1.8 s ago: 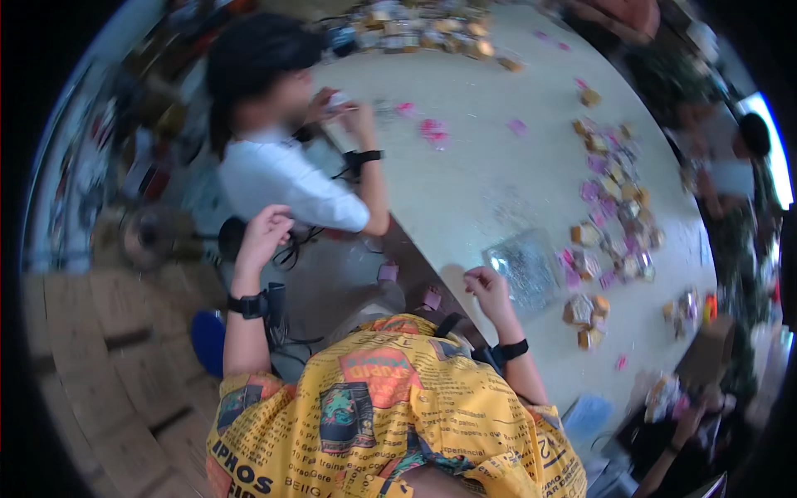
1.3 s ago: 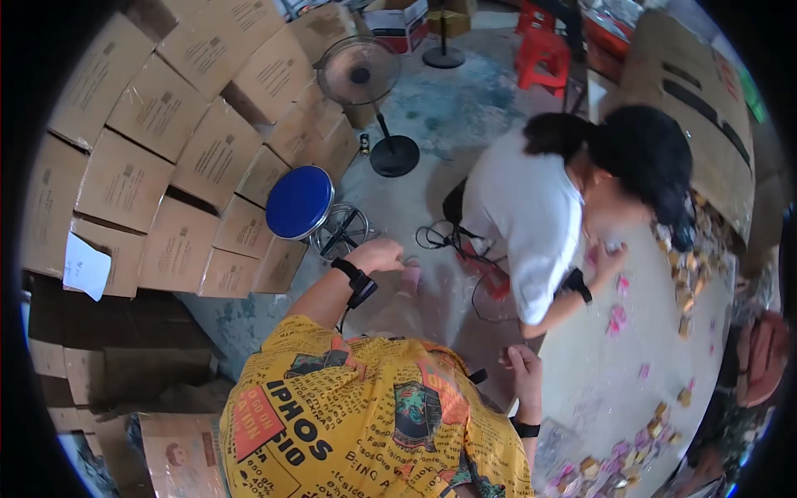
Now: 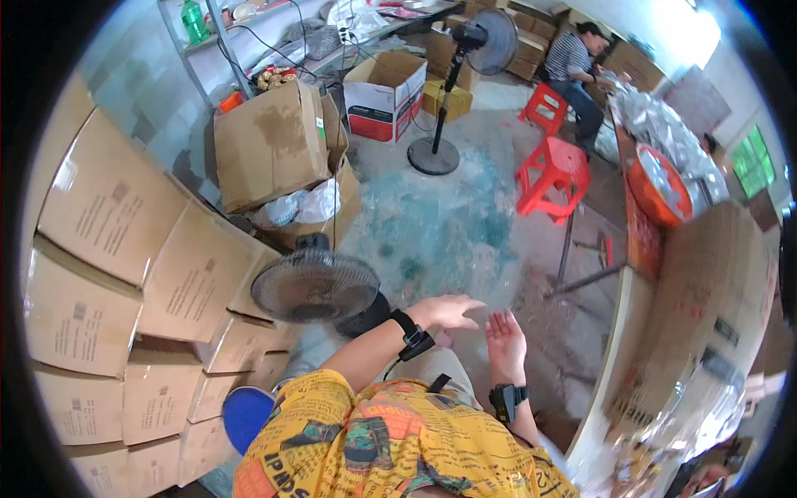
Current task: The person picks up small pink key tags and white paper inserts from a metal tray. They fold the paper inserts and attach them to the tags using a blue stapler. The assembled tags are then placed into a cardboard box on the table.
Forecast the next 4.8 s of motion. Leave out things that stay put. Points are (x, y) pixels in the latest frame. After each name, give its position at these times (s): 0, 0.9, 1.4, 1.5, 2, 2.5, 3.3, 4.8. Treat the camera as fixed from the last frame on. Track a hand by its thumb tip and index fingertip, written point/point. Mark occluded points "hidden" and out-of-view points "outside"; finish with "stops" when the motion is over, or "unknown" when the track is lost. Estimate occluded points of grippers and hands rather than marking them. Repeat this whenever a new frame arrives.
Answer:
left hand: (474, 324)/(480, 302) (452, 151)/(444, 153) (443, 142)/(435, 149) (441, 146)/(434, 153) (451, 137)/(443, 142) (498, 153)/(496, 159) (464, 103)/(465, 108) (465, 53)/(459, 56)
right hand: (511, 318)/(506, 309) (543, 131)/(538, 132) (549, 92)/(547, 93) (540, 83)/(538, 83) (508, 62)/(507, 63) (491, 51)/(490, 54) (441, 25)/(437, 35) (425, 25)/(425, 26)

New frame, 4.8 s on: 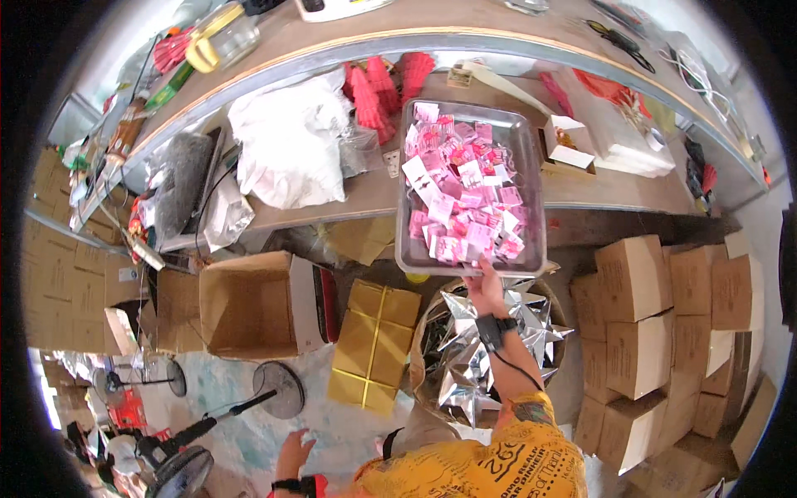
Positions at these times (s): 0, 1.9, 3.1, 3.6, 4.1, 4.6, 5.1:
metal tray of pink tags: (470, 189) (331, 364) (323, 298) (324, 291) (325, 271) (318, 277) (313, 274)
white woven sack: (291, 141) (291, 141) (330, 95) (324, 101) (334, 107) (348, 121) (353, 121)
left hand: (313, 443)/(305, 431) (317, 390)/(336, 378) (305, 380)/(316, 372) (307, 380)/(317, 373) (298, 358)/(309, 350) stops
right hand: (482, 258)/(480, 258) (439, 344)/(431, 338) (353, 97)/(366, 72) (348, 82)/(343, 84) (332, 95)/(336, 95) (349, 130)/(342, 126) (344, 107)/(338, 95)

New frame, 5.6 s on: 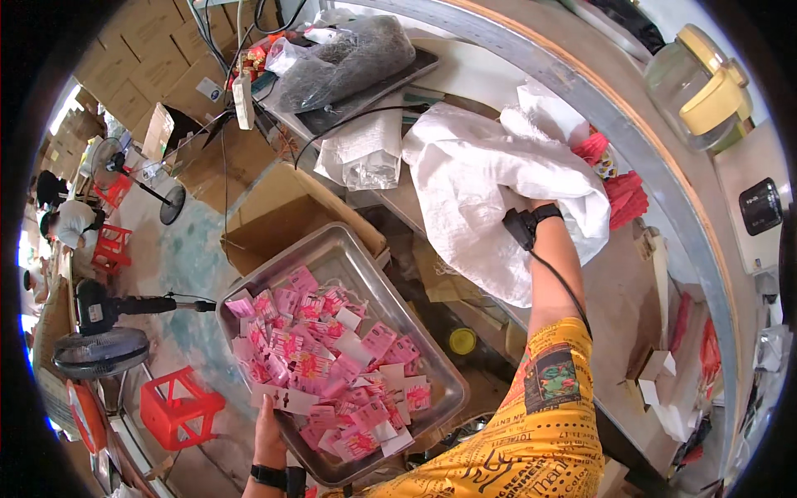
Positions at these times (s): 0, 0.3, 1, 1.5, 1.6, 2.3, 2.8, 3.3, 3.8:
metal tray of pink tags: (340, 356) (344, 353) (328, 359) (336, 363) (330, 366) (317, 386) (311, 387) (304, 375) (308, 288)
white woven sack: (502, 199) (510, 204) (518, 188) (575, 170) (587, 166) (587, 166) (587, 166) hidden hidden
left hand: (264, 395)/(280, 390) (262, 388)/(283, 386) (269, 403)/(289, 402) (272, 411)/(290, 403) (269, 411)/(288, 403) (282, 433)/(297, 426) (282, 432)/(293, 426) (290, 423)/(292, 417) (283, 330)/(289, 326)
right hand: (512, 168)/(521, 154) (528, 165)/(535, 146) (537, 212)/(539, 205) (604, 226)/(608, 219) (583, 253)/(584, 247) (431, 320)/(422, 319) (425, 326)/(424, 320) (401, 290)/(406, 286) (409, 233)/(410, 229)

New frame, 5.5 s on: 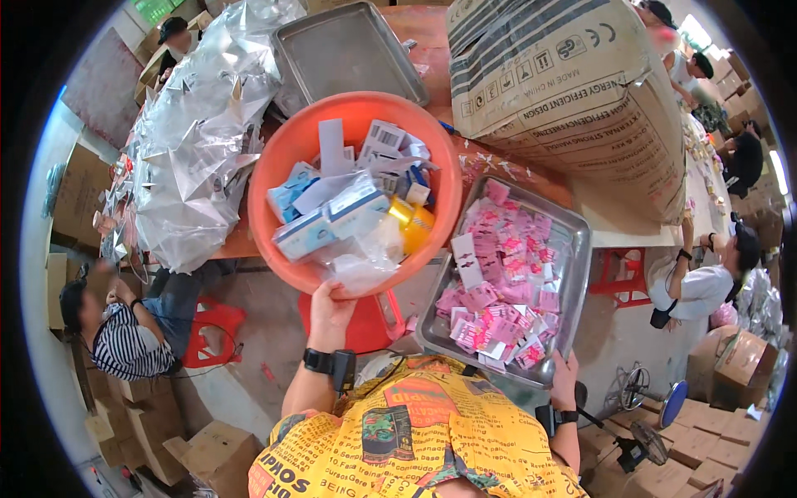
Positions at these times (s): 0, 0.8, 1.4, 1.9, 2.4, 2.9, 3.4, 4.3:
metal tray of pink tags: (506, 280) (482, 248) (479, 240) (476, 237) (474, 230) (469, 246) (475, 244) (477, 242)
orange plastic basin of supplies: (355, 193) (334, 196) stops
left hand: (336, 278)/(339, 273) (298, 286)/(306, 276) (290, 288)/(300, 280) (282, 291)/(293, 282) (296, 59)/(288, 55) (413, 90)/(409, 89) (424, 80)/(420, 81) (453, 59)/(451, 67)
right hand: (557, 353)/(557, 343) (544, 298)/(541, 292) (538, 296)/(535, 293) (531, 291)/(529, 283) (531, 294)/(528, 284) (534, 306)/(526, 303) (538, 299)/(532, 304) (535, 299)/(532, 296)

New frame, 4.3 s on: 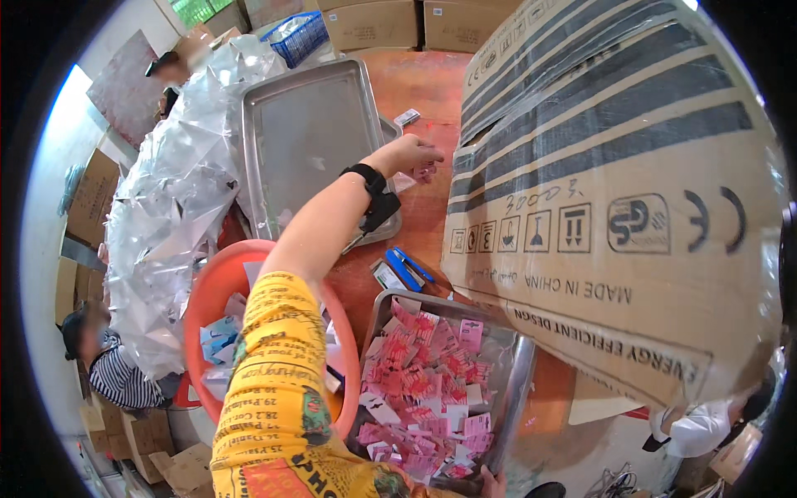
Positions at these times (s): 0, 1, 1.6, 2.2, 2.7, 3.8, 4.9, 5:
metal tray of pink tags: (438, 392) (428, 418) stops
pink card tag: (425, 171) (341, 454) (377, 457) (427, 443) (427, 436) stops
pink card tag with white flap: hidden hidden (459, 426) (486, 434) (490, 438) (481, 434) stops
left hand: (440, 156)/(439, 166) (336, 437)/(346, 432) (368, 437)/(391, 434) (414, 428)/(429, 422) (420, 435)/(414, 427) (423, 433)/(422, 431) stops
right hand: (480, 466)/(485, 454) (440, 401)/(450, 389) (462, 443)/(464, 440) (482, 449)/(486, 445) (483, 450)/(495, 445) (478, 449)/(492, 443) stops

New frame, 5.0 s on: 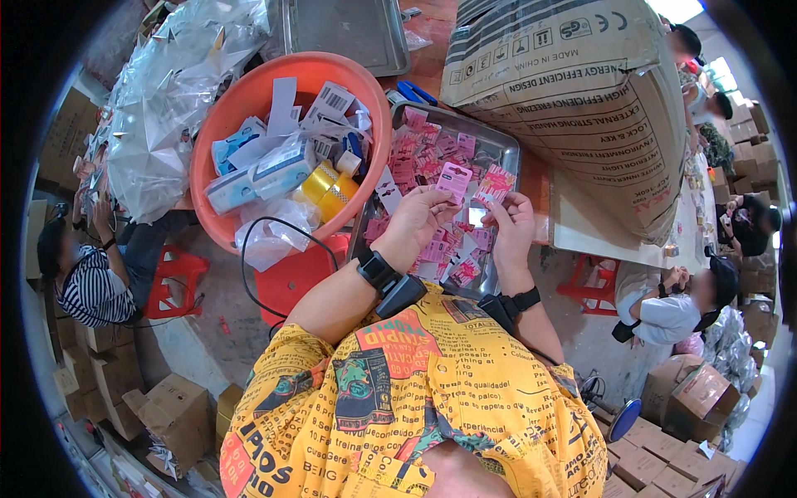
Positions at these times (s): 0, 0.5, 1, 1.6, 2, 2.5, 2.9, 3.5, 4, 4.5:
pink card tag: (453, 183) (453, 181) (452, 181) (453, 180) (455, 181) (461, 190) (454, 183) (454, 186) (455, 186) (463, 205)
pink card tag with white flap: (494, 186) (492, 186) (492, 188) (479, 205) (478, 208) (474, 207) (470, 200) (470, 199) (470, 200) (476, 221)
left hand: (447, 192)/(445, 191) (445, 190)/(444, 190) (445, 191)/(443, 189) (445, 191)/(445, 191) (445, 193)/(446, 190) (455, 195)/(446, 178) (457, 201)/(445, 176) (456, 201)/(447, 178) (456, 201)/(447, 179) (461, 221)/(462, 196)
right hand: (495, 201)/(504, 196) (494, 201)/(502, 197) (492, 205)/(501, 197) (496, 214)/(499, 211) (491, 223)/(496, 216) (489, 222)/(489, 214) (490, 200)/(485, 202) (487, 195)/(483, 203) (487, 195)/(483, 203) (480, 199)/(477, 203)

